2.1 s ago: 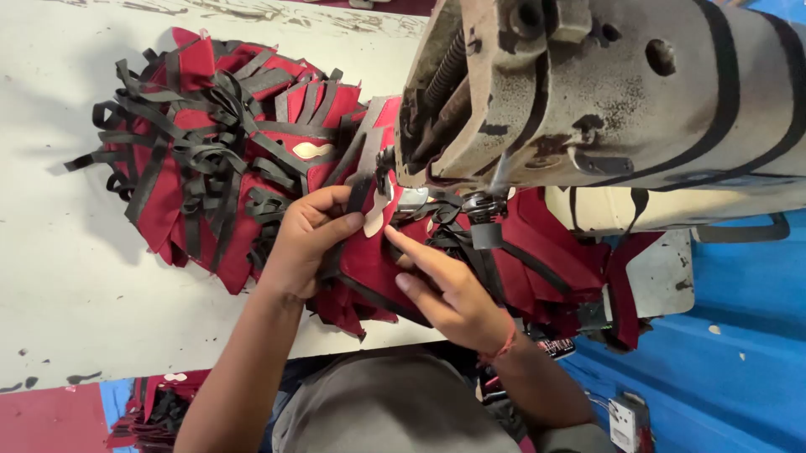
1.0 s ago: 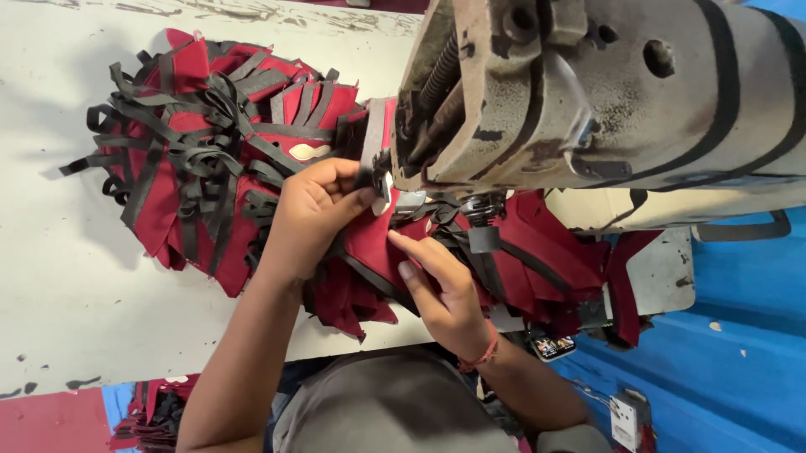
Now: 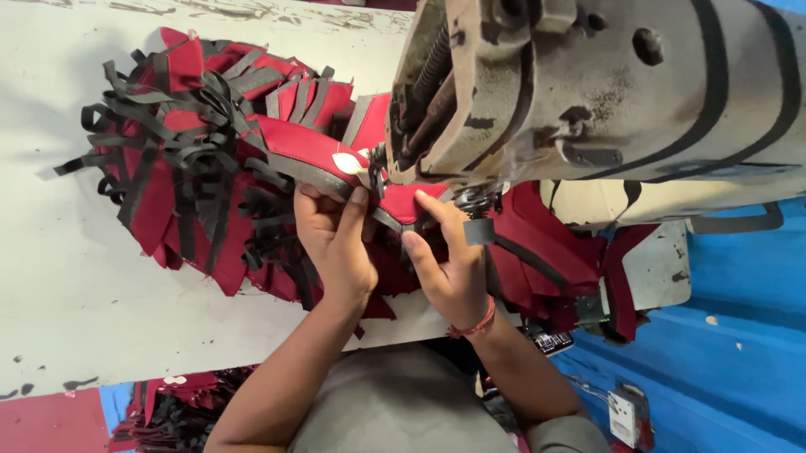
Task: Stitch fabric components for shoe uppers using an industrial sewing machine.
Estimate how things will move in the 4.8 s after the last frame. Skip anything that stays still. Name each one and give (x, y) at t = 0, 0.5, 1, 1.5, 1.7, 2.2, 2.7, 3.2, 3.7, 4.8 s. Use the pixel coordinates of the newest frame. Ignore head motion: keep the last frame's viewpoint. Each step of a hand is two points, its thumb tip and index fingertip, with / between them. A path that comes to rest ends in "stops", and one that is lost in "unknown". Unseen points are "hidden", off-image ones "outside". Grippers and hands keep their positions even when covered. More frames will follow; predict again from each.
red shoe upper with black trim and cream patch: (371, 186) (352, 196) (388, 218) (375, 226) (375, 225) (400, 219) (383, 213) (385, 186) (375, 170) (374, 190)
left hand: (360, 191)/(334, 174) (289, 146)/(333, 162) (378, 211)/(379, 190) (355, 213)/(366, 195) (354, 216)/(366, 193) (386, 216)/(376, 196) (375, 198)/(377, 176) (368, 187)/(364, 170) (363, 184)/(353, 172) (298, 177)/(347, 160)
right hand: (409, 235)/(422, 196) (429, 220)/(434, 193) (369, 287)/(371, 249) (356, 280)/(362, 241) (356, 279)/(363, 241) (430, 254)/(424, 216) (389, 261)/(395, 222) (414, 238)/(405, 196) (430, 208)/(418, 186) (432, 207)/(424, 190)

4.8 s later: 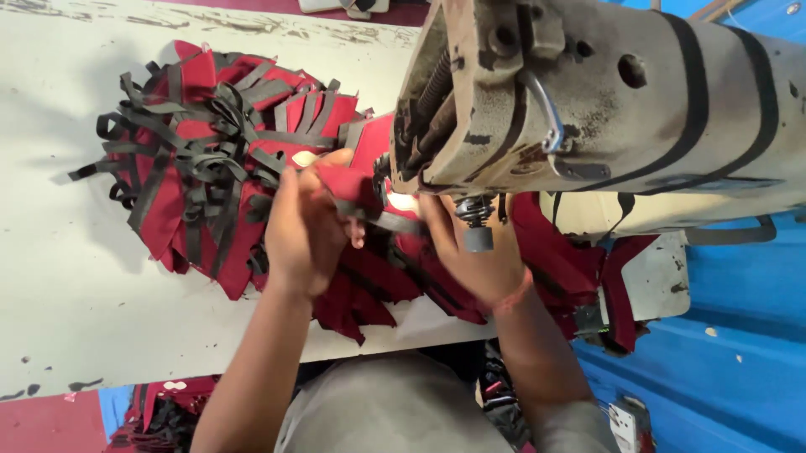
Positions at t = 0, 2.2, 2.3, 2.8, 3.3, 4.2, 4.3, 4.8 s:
red shoe upper with black trim and cream patch: (371, 195) (319, 202) (301, 205) (301, 205) (301, 205) (301, 205) (301, 205) hidden
red shoe upper with black trim and cream patch: hidden (447, 260) (447, 260) (443, 276) (405, 234) (359, 246) (356, 245) (387, 234)
left hand: (299, 183)/(346, 166) (314, 184)/(310, 157) (353, 224)/(356, 205) (427, 292)/(422, 254) (361, 173)/(363, 182) (357, 220)/(367, 200) (354, 217)/(365, 200) (373, 221)/(367, 214)
right hand: (430, 212)/(422, 196) (788, 234)/outside (648, 237)/(676, 225) (464, 317)/(462, 308) (452, 257)/(441, 240) (377, 295)/(374, 247) (375, 293)/(372, 245) (433, 269)/(406, 234)

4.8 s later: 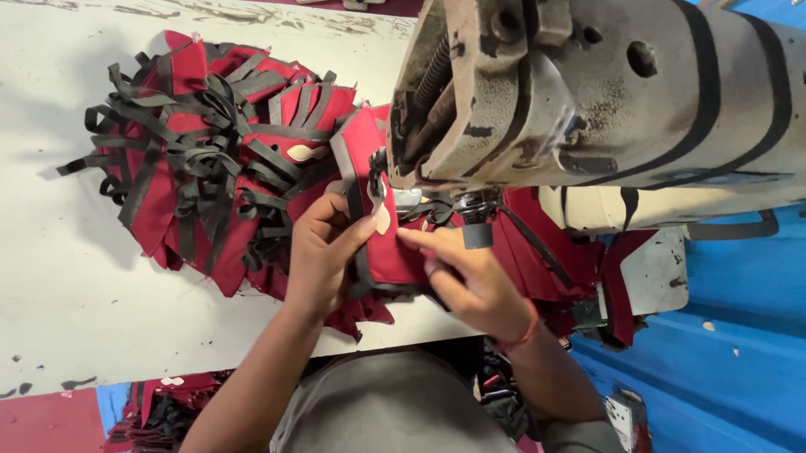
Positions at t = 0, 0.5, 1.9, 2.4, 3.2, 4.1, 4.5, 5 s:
red shoe upper with black trim and cream patch: (388, 237) (393, 229) (377, 188) (387, 218) (378, 219) (378, 214) (376, 195) (373, 179)
left hand: (373, 222)/(367, 215) (377, 206)/(370, 202) (347, 194)/(326, 153) (378, 224)/(375, 194) (361, 217)/(365, 196) (370, 196)/(374, 169) (365, 195)/(361, 179) (363, 190)/(349, 179)
right hand: (434, 271)/(406, 236) (432, 268)/(409, 239) (414, 233)/(422, 202) (400, 278)/(397, 250) (382, 282)/(378, 248) (381, 265)/(394, 223) (407, 249)/(400, 205) (428, 213)/(413, 192)

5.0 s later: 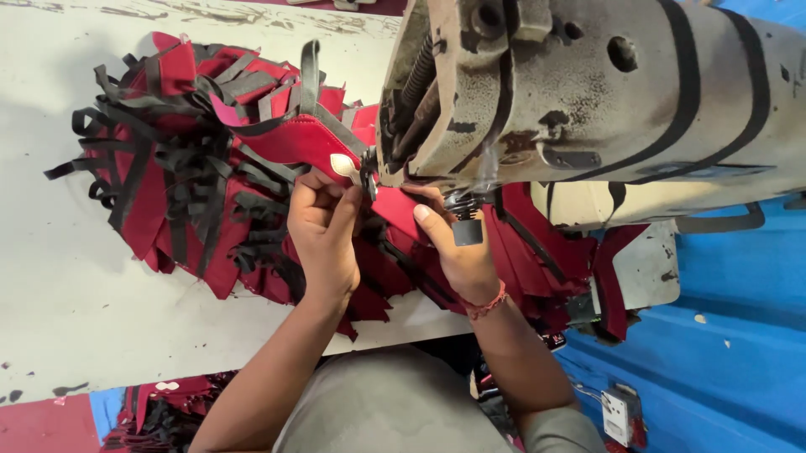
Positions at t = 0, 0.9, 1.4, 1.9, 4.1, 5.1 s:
red shoe upper with black trim and cream patch: (363, 179) (366, 188) (359, 196) (349, 254) (293, 206) (282, 220)
red shoe upper with black trim and cream patch: hidden hidden hidden hidden (448, 267) (384, 248)
left hand: (354, 190)/(340, 179) (353, 211)/(342, 190) (274, 170)/(353, 165) (357, 220)/(367, 179) (304, 205)/(295, 176) (349, 193)/(357, 207)
right hand: (419, 211)/(404, 191) (418, 228)/(409, 204) (422, 214)/(413, 191) (359, 303)/(350, 265) (779, 240)/outside (435, 284)/(432, 271)

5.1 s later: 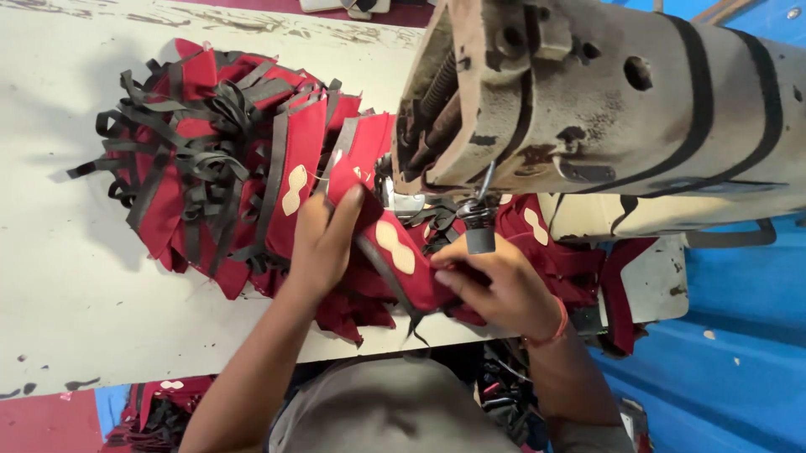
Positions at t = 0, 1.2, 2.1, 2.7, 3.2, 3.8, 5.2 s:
red shoe upper with black trim and cream patch: (388, 245) (356, 242) (400, 228) (376, 228) (383, 201) (374, 187) (359, 236)
left hand: (354, 191)/(362, 205) (349, 214)/(359, 188) (383, 222)/(371, 207) (363, 199)/(371, 181) (369, 202)/(344, 196) (341, 197)/(318, 146) (343, 218)/(355, 197)
right hand: (437, 283)/(435, 269) (370, 295)/(384, 228) (445, 244)/(420, 225) (407, 262)/(395, 220) (447, 207)/(441, 199) (405, 232)/(423, 196) (358, 288)/(365, 257)

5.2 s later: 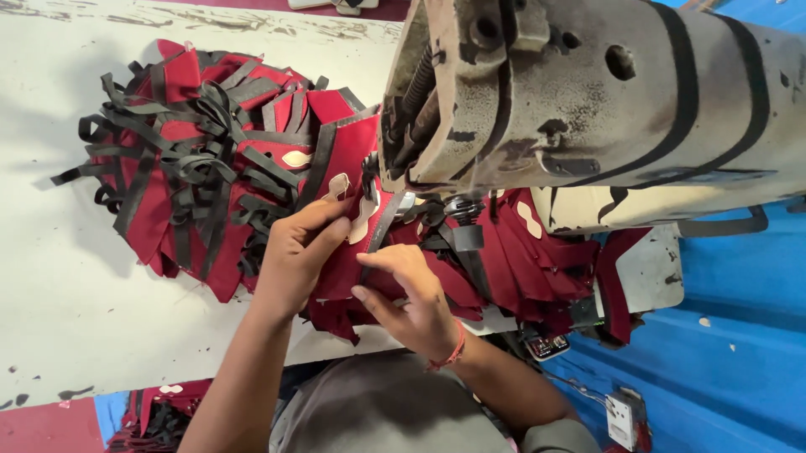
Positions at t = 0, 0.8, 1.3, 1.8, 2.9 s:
red shoe upper with black trim and cream patch: (356, 239) (391, 225) (365, 219) (370, 186) (367, 210)
left hand: (341, 220)/(353, 199) (376, 222)/(364, 203) (357, 198)/(365, 176) (364, 202)/(351, 193) (351, 176)/(376, 173)
right hand: (357, 291)/(364, 260) (421, 258)/(411, 226) (374, 264)/(385, 225) (426, 221)/(410, 198) (431, 205)/(416, 180)

